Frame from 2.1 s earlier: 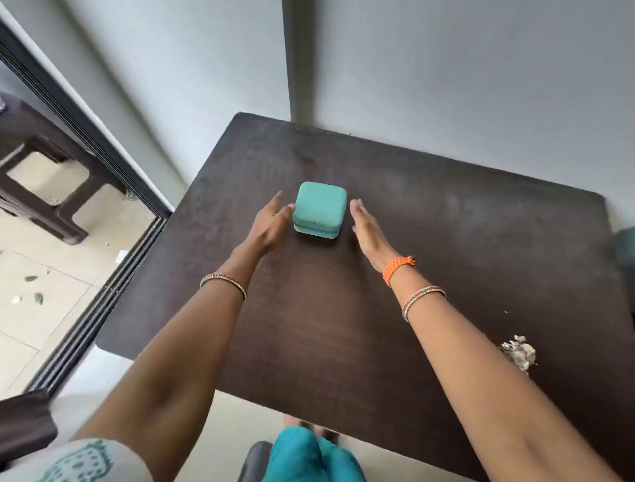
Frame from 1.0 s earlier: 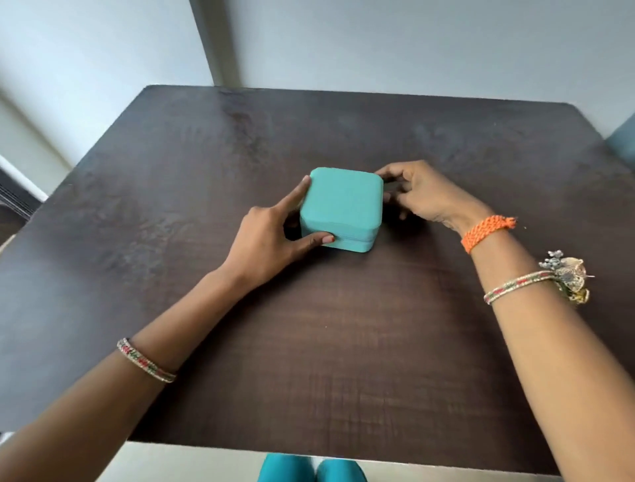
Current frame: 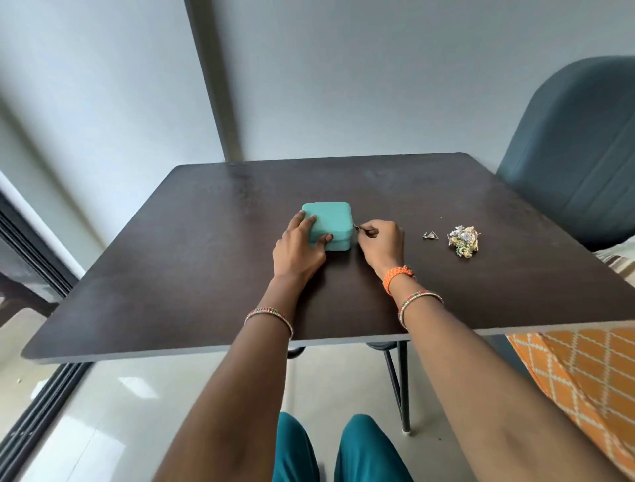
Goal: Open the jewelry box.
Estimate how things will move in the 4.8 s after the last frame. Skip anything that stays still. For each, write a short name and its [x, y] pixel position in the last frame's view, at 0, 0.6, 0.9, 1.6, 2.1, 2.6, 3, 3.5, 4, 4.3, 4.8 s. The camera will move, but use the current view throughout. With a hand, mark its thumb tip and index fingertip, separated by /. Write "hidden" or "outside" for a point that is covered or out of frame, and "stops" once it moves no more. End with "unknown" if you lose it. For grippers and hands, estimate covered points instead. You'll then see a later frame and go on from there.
turquoise jewelry box: [327, 225] [335, 232] [336, 236] [336, 235] [335, 236] [335, 235] [338, 245] [334, 249] [337, 239] [336, 239] [336, 244]
left hand: [328, 235]/[313, 216] [327, 232]/[317, 224] [302, 250]/[304, 237] [321, 253]/[310, 260] [296, 247]/[296, 252] [305, 220]/[314, 219] [313, 264]/[307, 224] [339, 275]/[298, 224] [335, 269]/[302, 219] [331, 264]/[308, 224] [326, 261]/[321, 241]
right hand: [361, 234]/[357, 235] [331, 258]/[332, 259] [347, 254]/[342, 233] [350, 255]/[335, 227] [360, 253]/[336, 227] [361, 257]/[333, 229] [354, 257]/[357, 227] [344, 259]/[349, 229] [353, 197]/[367, 205] [362, 208]/[353, 200] [347, 213]/[342, 233]

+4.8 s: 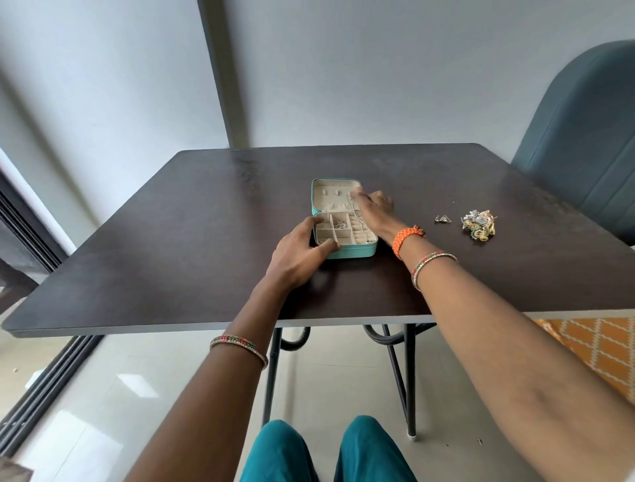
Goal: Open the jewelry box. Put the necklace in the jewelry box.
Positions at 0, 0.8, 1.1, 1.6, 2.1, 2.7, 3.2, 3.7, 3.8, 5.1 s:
thin plain silver chain: hidden hidden hidden [337, 202] [371, 110] [372, 144] [332, 227] [366, 180] [356, 163] [310, 226]
left hand: [331, 238]/[327, 220] [296, 241]/[311, 218] [291, 245]/[306, 219] [298, 223]/[314, 213] [321, 182]/[326, 202] [264, 177]/[267, 182] [305, 170]/[306, 182] [354, 187]/[352, 207] [341, 179]/[338, 202] [317, 210]/[336, 186]
right hand: [354, 192]/[349, 214] [336, 232]/[327, 233] [332, 230]/[331, 232] [340, 186]/[339, 189] [407, 77]/[413, 82] [446, 109]/[457, 126] [369, 213]/[351, 222] [367, 145]/[347, 160] [378, 138]/[357, 155] [328, 245]/[327, 240]

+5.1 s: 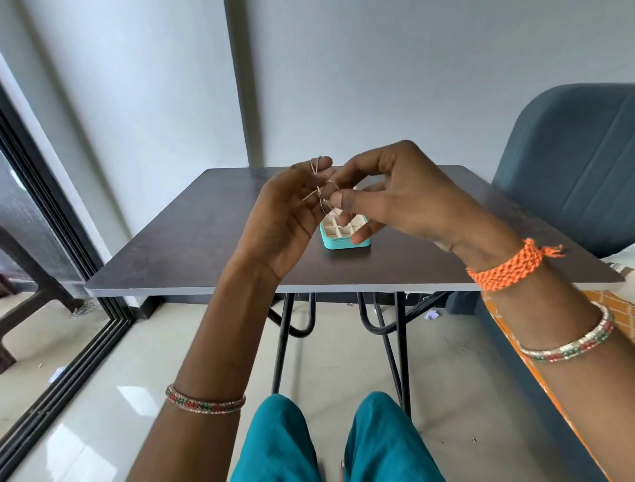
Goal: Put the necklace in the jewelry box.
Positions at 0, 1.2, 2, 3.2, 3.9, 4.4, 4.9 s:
turquoise jewelry box: [345, 229] [345, 229] [345, 229] [345, 229] [345, 229] [343, 217] [342, 214]
thin plain silver chain: [320, 189] [337, 228] [334, 235] [338, 222] [346, 196] [338, 194] [333, 203]
left hand: [324, 180]/[335, 168] [337, 211]/[346, 206] [330, 203]/[336, 213] [330, 232]/[336, 241] [323, 208]/[324, 210] [319, 175]/[327, 196] [309, 176]/[324, 185]
right hand: [330, 197]/[329, 197] [343, 199]/[331, 215] [330, 214]/[328, 220] [344, 209]/[345, 211] [344, 176]/[346, 174] [336, 184]/[336, 180] [327, 195]/[326, 190]

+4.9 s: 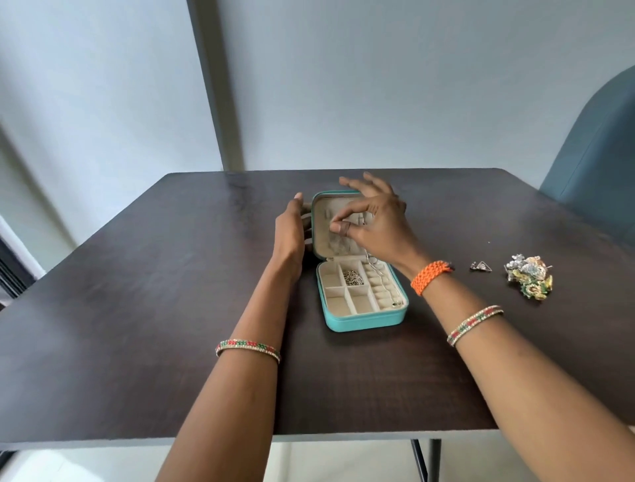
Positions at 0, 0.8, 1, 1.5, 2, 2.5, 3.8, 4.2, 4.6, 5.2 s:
turquoise jewelry box: [355, 266] [340, 266] [333, 269] stops
thin plain silver chain: [339, 241] [360, 221] [347, 220] [391, 199] [448, 236] [469, 286] [459, 298] [473, 326] stops
silver necklace with pendant: [352, 277] [352, 277] [352, 277] [352, 277] [352, 277] [352, 277] [352, 277] [352, 277] [326, 280] [324, 263]
left hand: [300, 196]/[324, 210] [291, 194]/[300, 223] [286, 195]/[288, 200] [361, 207]/[363, 213] [378, 204]/[387, 208] [406, 235]/[416, 240] [400, 232]/[406, 234] [337, 222]/[349, 223] [302, 275]/[292, 255] [275, 269]/[283, 260]
right hand: [329, 228]/[328, 221] [357, 198]/[358, 202] [352, 201]/[350, 198] [433, 164]/[422, 177] [479, 251]/[484, 277] [477, 337]/[462, 320] [476, 338]/[463, 333] [426, 271]/[405, 275] [327, 270]/[330, 263] [334, 229]/[354, 231]

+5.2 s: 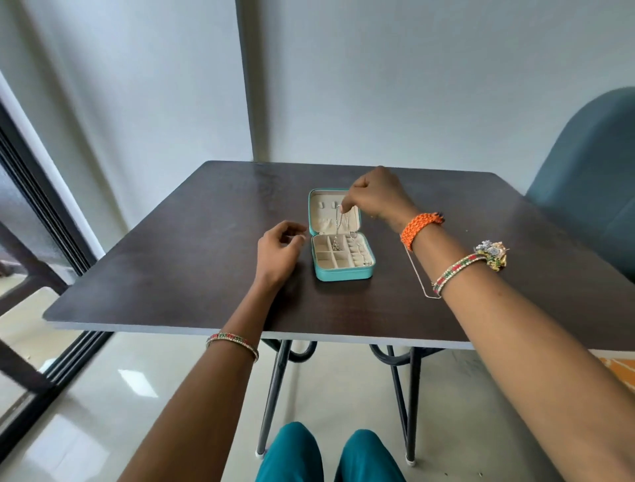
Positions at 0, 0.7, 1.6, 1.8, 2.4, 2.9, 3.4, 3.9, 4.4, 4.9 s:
silver necklace with pendant: [338, 227] [350, 155] [368, 219] [365, 220] [414, 239] [397, 193] [415, 178] [421, 196] [407, 191] [350, 215]
left hand: [300, 236]/[307, 230] [330, 172]/[341, 177] [309, 260]/[303, 274] [275, 251]/[277, 265] [387, 205]/[368, 177] [389, 204]/[401, 214] [377, 267]/[392, 277] [370, 291]/[383, 295] [329, 276]/[332, 271] [246, 252]/[251, 248]
right hand: [345, 208]/[359, 209] [389, 126]/[398, 125] [449, 163]/[423, 165] [471, 161]/[452, 165] [395, 150]/[382, 152] [427, 86]/[408, 77] [469, 58]/[462, 45] [474, 92]/[464, 85] [484, 111]/[474, 103] [455, 168]/[449, 179]

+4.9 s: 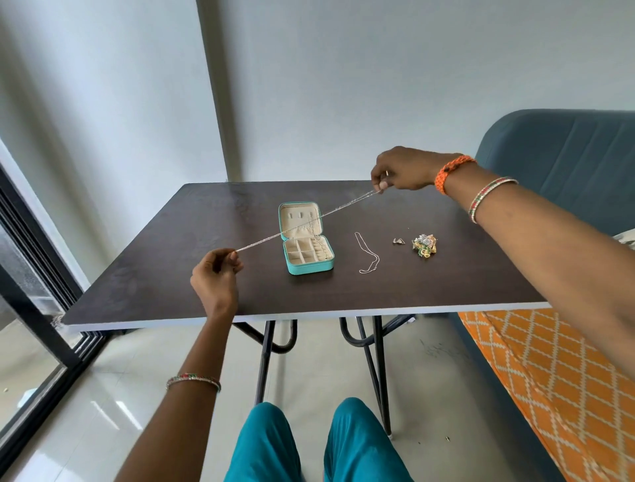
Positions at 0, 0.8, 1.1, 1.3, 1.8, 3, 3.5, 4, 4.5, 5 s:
thin plain silver chain: [368, 254] [368, 254] [368, 254] [368, 254] [368, 254] [377, 255] [379, 256] [380, 263] [372, 260] [372, 252]
silver necklace with pendant: [310, 222] [351, 221] [341, 222] [339, 223] [342, 217] [359, 218] stops
left hand: [231, 257]/[235, 253] [342, 286]/[337, 291] [332, 309]/[337, 297] [330, 309]/[337, 293] [343, 292]/[338, 292] [355, 266]/[372, 253] [376, 288]/[395, 267] [362, 275]/[374, 264] [355, 298]/[368, 283] [387, 289]/[395, 263]
right hand: [384, 182]/[380, 191] [370, 192]/[362, 191] [348, 207]/[341, 208] [340, 212]/[335, 213] [344, 205]/[340, 208] [410, 252]/[394, 250] [403, 235]/[377, 236] [407, 240]/[385, 241] [396, 235]/[372, 233] [396, 234]/[373, 233]

